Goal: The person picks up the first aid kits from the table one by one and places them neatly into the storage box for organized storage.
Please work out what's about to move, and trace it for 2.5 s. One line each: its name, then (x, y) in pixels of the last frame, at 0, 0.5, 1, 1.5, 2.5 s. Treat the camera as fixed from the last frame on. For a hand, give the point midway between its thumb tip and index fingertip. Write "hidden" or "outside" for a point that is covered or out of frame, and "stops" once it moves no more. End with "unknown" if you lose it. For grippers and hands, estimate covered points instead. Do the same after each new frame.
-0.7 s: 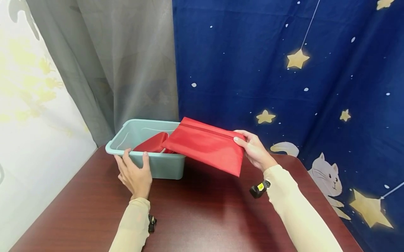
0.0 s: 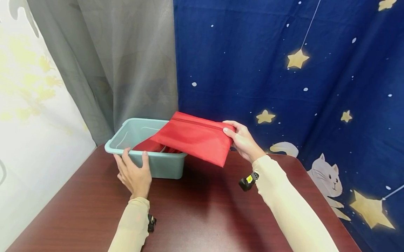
red zippered first aid pouch: (194, 138) (186, 133) (177, 136) (173, 136) (156, 136)
right hand: (219, 126) (210, 119) (200, 118) (198, 116) (212, 128)

